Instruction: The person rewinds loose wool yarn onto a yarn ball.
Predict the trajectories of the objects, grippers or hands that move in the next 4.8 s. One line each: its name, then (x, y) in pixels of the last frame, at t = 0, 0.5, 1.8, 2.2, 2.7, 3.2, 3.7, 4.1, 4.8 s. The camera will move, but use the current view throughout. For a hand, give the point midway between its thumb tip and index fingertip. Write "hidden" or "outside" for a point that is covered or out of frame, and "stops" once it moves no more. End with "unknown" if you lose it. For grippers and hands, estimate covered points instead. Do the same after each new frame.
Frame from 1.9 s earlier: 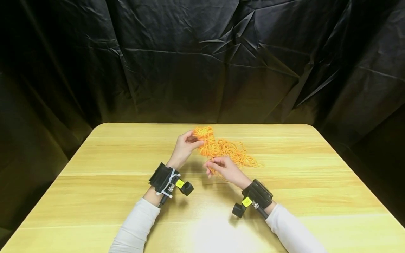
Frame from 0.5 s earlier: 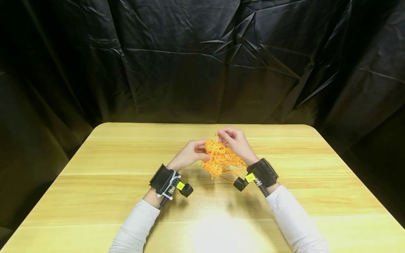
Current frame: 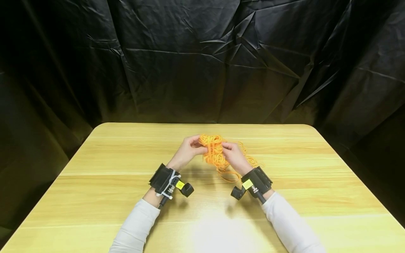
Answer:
orange yarn ball: (213, 150) (207, 140) (216, 157) (214, 148) (207, 141) (206, 146) (211, 152) (215, 158) (208, 142)
left hand: (205, 145) (199, 137) (209, 153) (205, 143) (198, 138) (199, 143) (205, 148) (208, 153) (200, 138)
right hand: (214, 150) (205, 161) (214, 129) (216, 154) (204, 165) (207, 159) (211, 134) (212, 139) (208, 163)

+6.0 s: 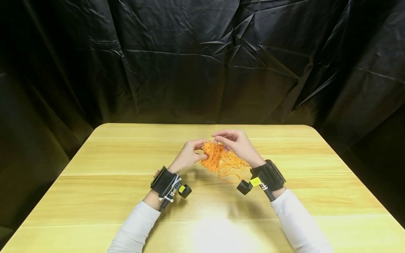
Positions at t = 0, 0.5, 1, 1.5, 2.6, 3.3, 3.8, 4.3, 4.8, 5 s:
orange yarn ball: (212, 155) (216, 159) (208, 145) (205, 143) (213, 158) (215, 154) (213, 152) (211, 149) (206, 145) (205, 144)
left hand: (206, 150) (208, 154) (199, 142) (196, 141) (205, 154) (207, 148) (205, 148) (202, 146) (198, 146) (199, 145)
right hand: (210, 138) (211, 140) (207, 160) (203, 166) (207, 141) (210, 142) (212, 146) (218, 148) (210, 146) (207, 148)

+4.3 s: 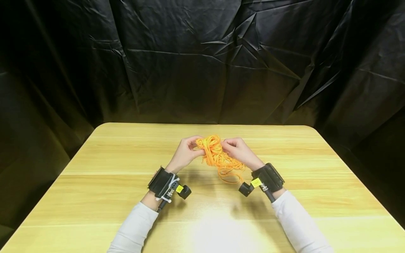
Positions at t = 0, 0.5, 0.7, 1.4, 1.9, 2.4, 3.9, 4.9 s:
orange yarn ball: (211, 149) (207, 145) (206, 144) (207, 142) (210, 148) (213, 157) (209, 151) (207, 159)
left hand: (203, 146) (199, 146) (200, 145) (200, 139) (202, 142) (208, 153) (202, 145) (202, 153)
right hand: (219, 149) (211, 146) (208, 148) (198, 161) (208, 163) (212, 150) (211, 168) (202, 152)

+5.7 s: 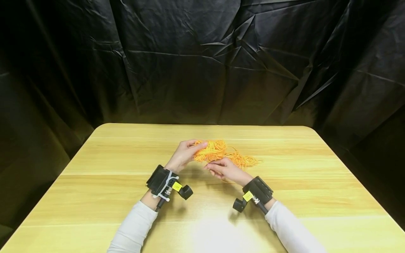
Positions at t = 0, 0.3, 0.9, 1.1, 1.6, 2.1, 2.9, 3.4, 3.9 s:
orange yarn ball: (210, 150) (212, 159) (211, 161) (208, 159) (204, 144) (207, 150) (210, 161) (205, 152) (204, 145)
left hand: (202, 145) (205, 155) (203, 158) (202, 154) (194, 141) (199, 144) (202, 155) (196, 145) (198, 142)

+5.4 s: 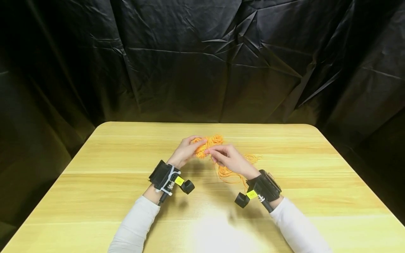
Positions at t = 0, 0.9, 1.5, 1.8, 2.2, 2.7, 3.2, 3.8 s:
orange yarn ball: (208, 146) (214, 155) (211, 160) (207, 155) (208, 145) (211, 150) (215, 160) (208, 151)
left hand: (202, 141) (207, 152) (206, 157) (203, 148) (201, 141) (204, 146) (209, 156) (202, 145)
right hand: (203, 154) (217, 160) (210, 146) (206, 149) (199, 168) (215, 164) (214, 149) (206, 151)

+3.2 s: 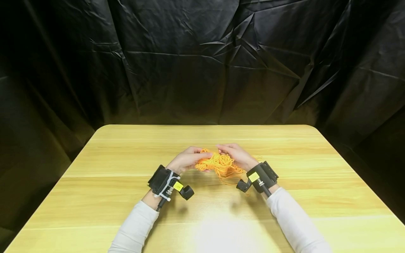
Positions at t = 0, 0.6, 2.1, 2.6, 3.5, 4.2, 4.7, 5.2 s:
orange yarn ball: (215, 162) (207, 152) (212, 160) (209, 157) (206, 150) (210, 161) (208, 164) (206, 161)
left hand: (208, 157) (201, 147) (207, 155) (204, 154) (201, 146) (206, 157) (207, 159) (205, 155)
right hand: (213, 150) (205, 152) (213, 152) (209, 147) (205, 170) (215, 160) (206, 152) (204, 152)

